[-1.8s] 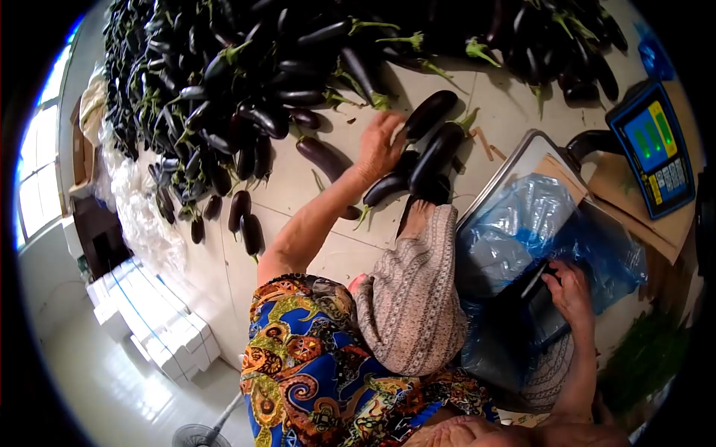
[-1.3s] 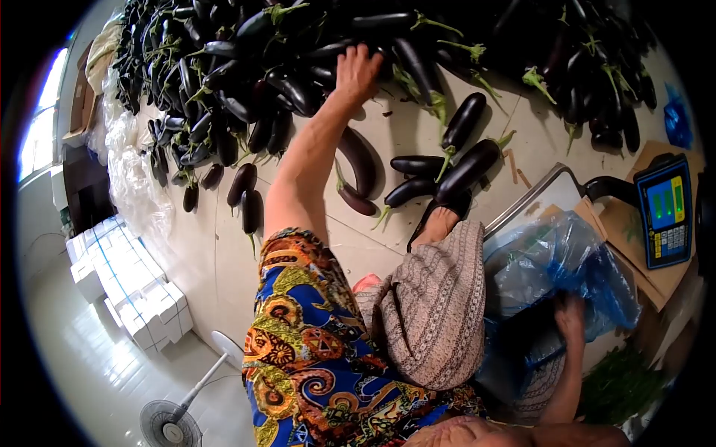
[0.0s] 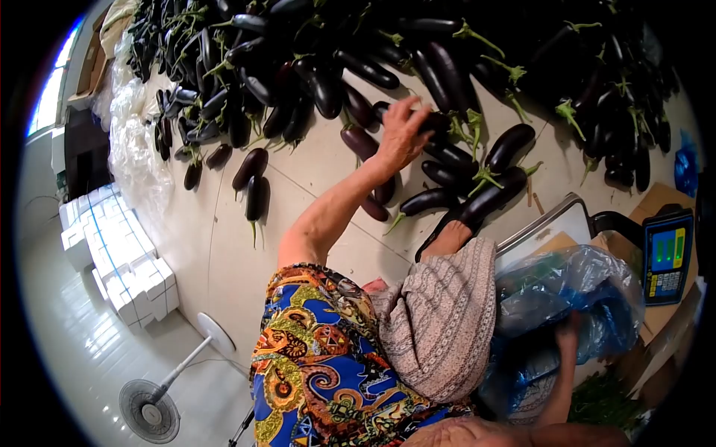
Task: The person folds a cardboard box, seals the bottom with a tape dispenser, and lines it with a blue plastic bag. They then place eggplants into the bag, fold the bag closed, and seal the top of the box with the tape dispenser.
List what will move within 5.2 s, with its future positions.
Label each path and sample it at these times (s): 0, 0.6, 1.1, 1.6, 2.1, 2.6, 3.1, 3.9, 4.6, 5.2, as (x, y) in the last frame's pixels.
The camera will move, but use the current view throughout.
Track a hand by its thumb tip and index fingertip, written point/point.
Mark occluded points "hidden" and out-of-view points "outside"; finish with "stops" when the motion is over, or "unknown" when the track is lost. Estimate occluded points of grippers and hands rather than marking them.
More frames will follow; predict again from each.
purple eggplant: (358, 106) (358, 106) (366, 110) (420, 133) (551, 326) hidden hidden (570, 287) (554, 313) (550, 319)
blue plastic bag: (559, 318) (568, 318) (558, 324) (557, 332) (573, 358) (563, 344) (562, 345) (537, 308) (542, 311) (536, 310)
left hand: (428, 135)/(430, 108) (415, 131)/(404, 114) (349, 102)/(361, 89) (443, 171)/(443, 141) (549, 349)/(576, 326) (565, 278)/(587, 279) (581, 268)/(583, 265) (578, 284)/(585, 275) (589, 276)/(595, 274) (571, 279)/(575, 277)
right hand: (560, 318)/(562, 306) (569, 322)/(569, 313) (562, 324)/(568, 309) (601, 320)/(604, 311) (629, 331)/(643, 309) (623, 305)/(636, 292) (614, 325)/(613, 318) (565, 306)/(589, 283) (566, 293)/(578, 273) (558, 292)/(565, 285)

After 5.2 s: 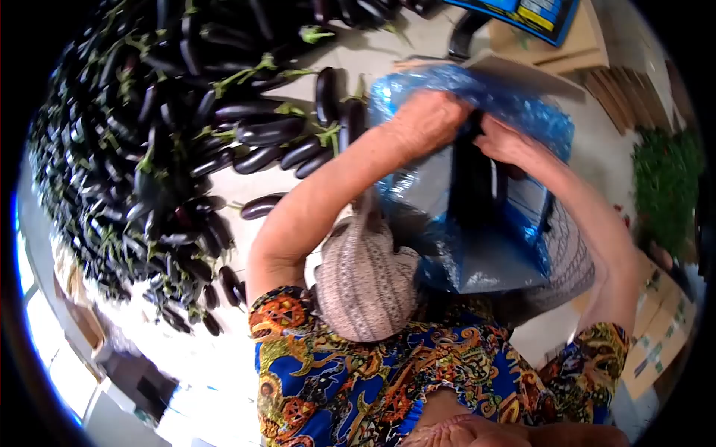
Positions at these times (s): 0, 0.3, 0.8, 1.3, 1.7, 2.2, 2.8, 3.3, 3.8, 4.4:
purple eggplant: (510, 167) (516, 170) (528, 178) (514, 203) (424, 155) (240, 161) (248, 188) stops
large dark eggplant: (354, 123) (354, 123) (354, 123) (354, 123) (354, 123) (354, 123) (354, 123) (336, 98) (469, 246) (509, 158)
blue plastic bag: (470, 179) (477, 178) (472, 171) (467, 179) (467, 179) (467, 179) (467, 179) (496, 171) (503, 175) (495, 173)
left hand: (453, 121)/(457, 114) (463, 121)/(465, 117) (472, 123)/(477, 112) (467, 184)/(482, 139) (321, 170)/(335, 179) (241, 204)/(246, 202) (357, 129)/(339, 106) (348, 127)/(325, 102) (443, 346)/(418, 187) (508, 191)/(524, 189)
right hand: (480, 140)/(482, 127) (489, 135)/(484, 112) (504, 191)/(488, 139) (514, 237)/(496, 166) (456, 167)/(414, 105) (517, 82)/(516, 63) (514, 90)/(520, 75) (565, 89)/(559, 80) (552, 59)/(546, 51) (538, 54)/(536, 56)

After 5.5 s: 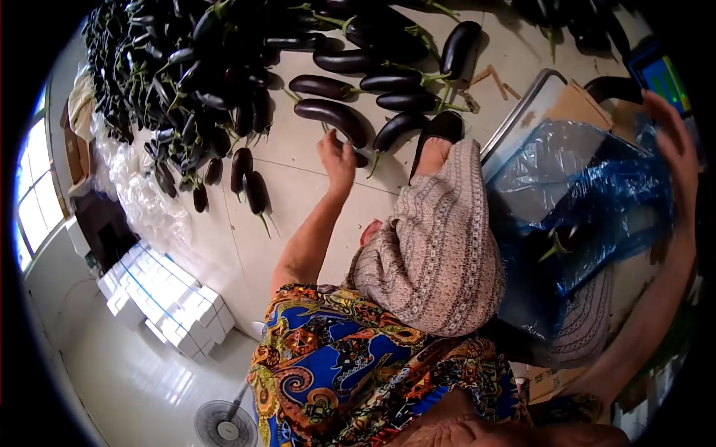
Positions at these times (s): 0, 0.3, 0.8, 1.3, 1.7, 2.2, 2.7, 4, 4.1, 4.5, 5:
long curved purple eggplant: (333, 116) (337, 113) (529, 161) (586, 263) (577, 237) (562, 235) (612, 237) (612, 237) (612, 237) (581, 222) (576, 205)
long dark purple eggplant: hidden hidden hidden hidden (601, 9) outside outside (574, 195) stops
blue plastic bag: (565, 223) (568, 223) (591, 245) (593, 224) (593, 224) (593, 224) (593, 224) (569, 206) (570, 208) (571, 214) (573, 217)
left hand: (348, 143)/(336, 131) (344, 104)/(330, 113) (514, 214)/(535, 121) (569, 262)/(611, 256) (577, 244)/(600, 227) (534, 1)/outside outside (574, 120)/(569, 110) (574, 123)/(570, 113) (577, 131)/(572, 121) (577, 132)/(571, 121)
right hand: (650, 138)/(649, 99) (643, 145)/(636, 132) (683, 148)/(681, 142) (620, 230)/(604, 211) (590, 183)/(607, 171) (571, 209)/(591, 188) (617, 220)/(629, 207) (536, 229)/(578, 191) (546, 228)/(581, 192) (584, 177)/(582, 166) (593, 175)/(605, 164)

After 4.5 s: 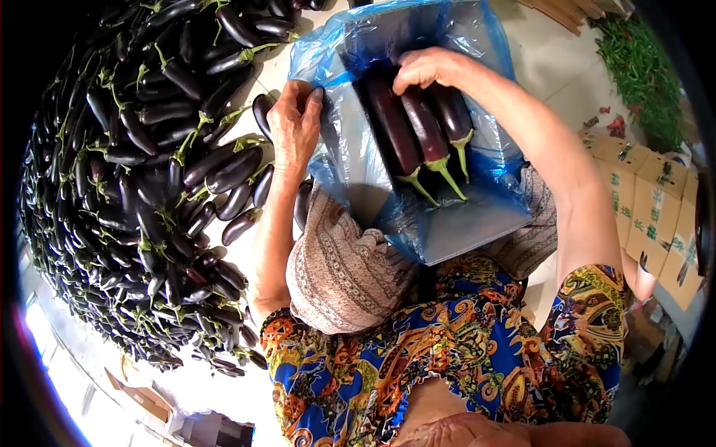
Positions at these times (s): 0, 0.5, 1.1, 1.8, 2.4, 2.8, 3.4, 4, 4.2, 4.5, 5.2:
long curved purple eggplant: (424, 123) (422, 111) (413, 109) (421, 110) (421, 110) (421, 110) (421, 110) hidden hidden hidden hidden
blue plastic bag: (408, 132) (409, 132) (409, 127) (403, 114) (403, 114) (403, 114) (410, 109) (429, 150) (432, 152) (452, 159) (460, 149)
left hand: (318, 92)/(311, 92) (319, 92)/(312, 92) (318, 96)/(312, 99) (279, 167)/(283, 164) (291, 169)/(301, 166) (251, 139)/(266, 128) (281, 31)/(285, 25) (376, 171)/(338, 115) (371, 209)/(349, 180) (406, 176)/(395, 167) (452, 143)/(456, 136)
right hand: (394, 89)/(391, 82) (401, 75)/(412, 49) (393, 151)/(381, 113) (443, 169)/(446, 151) (439, 192)/(478, 195) (462, 159)/(472, 159) (493, 31)/(491, 26) (510, 128)/(520, 113) (504, 162)/(518, 157) (527, 161)/(512, 149) (508, 188)/(486, 126)

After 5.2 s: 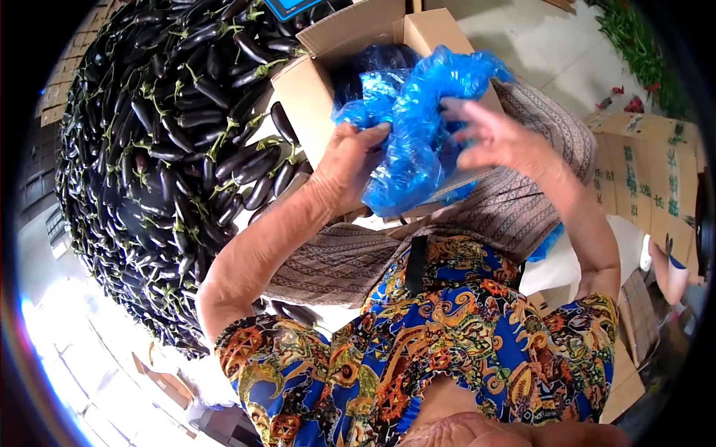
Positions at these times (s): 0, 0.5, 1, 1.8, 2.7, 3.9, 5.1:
blue plastic bag: (414, 129) (407, 137) (408, 118) (394, 104) (423, 126) (406, 108) (406, 108)
left hand: (393, 121)/(403, 115) (408, 122)/(465, 89) (361, 121)/(367, 115) (444, 150)/(444, 144) (385, 104)/(393, 77) (400, 148)/(392, 87) (362, 55)/(315, 27)
right hand: (456, 157)/(447, 106) (418, 155)/(413, 144) (441, 93)/(437, 96) (397, 123)/(392, 119) (413, 133)/(402, 134) (427, 119)/(433, 85) (425, 172)/(401, 122)

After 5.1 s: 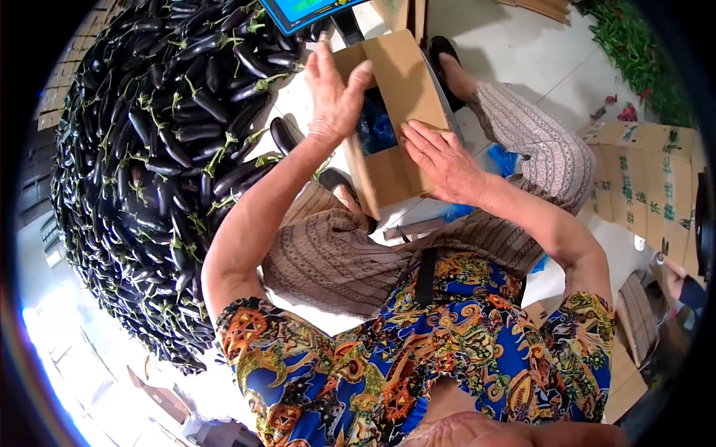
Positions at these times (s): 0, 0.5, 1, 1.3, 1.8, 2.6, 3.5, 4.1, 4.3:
cardboard box: (389, 123) (379, 119) (384, 113) (380, 114) (391, 113) (382, 117) (386, 125) (369, 131) (369, 131)
yellow tape dispenser: hidden hidden hidden hidden hidden (539, 146) (529, 40) (384, 102) (373, 109)
left hand: (370, 72)/(322, 41) (394, 89)/(366, 51) (338, 59)/(341, 52) (286, 58)/(274, 48) (380, 59)/(366, 33) (355, 61)/(347, 41) (380, 61)/(363, 52) (300, 68)/(313, 61) (304, 106)/(337, 110)
right hand: (429, 189)/(407, 139) (408, 206)/(390, 145) (407, 213)/(385, 152) (407, 210)/(386, 149) (476, 136)/(468, 81) (559, 149)/(555, 134) (531, 81)/(510, 26) (396, 132)/(391, 86) (397, 137)/(389, 89)

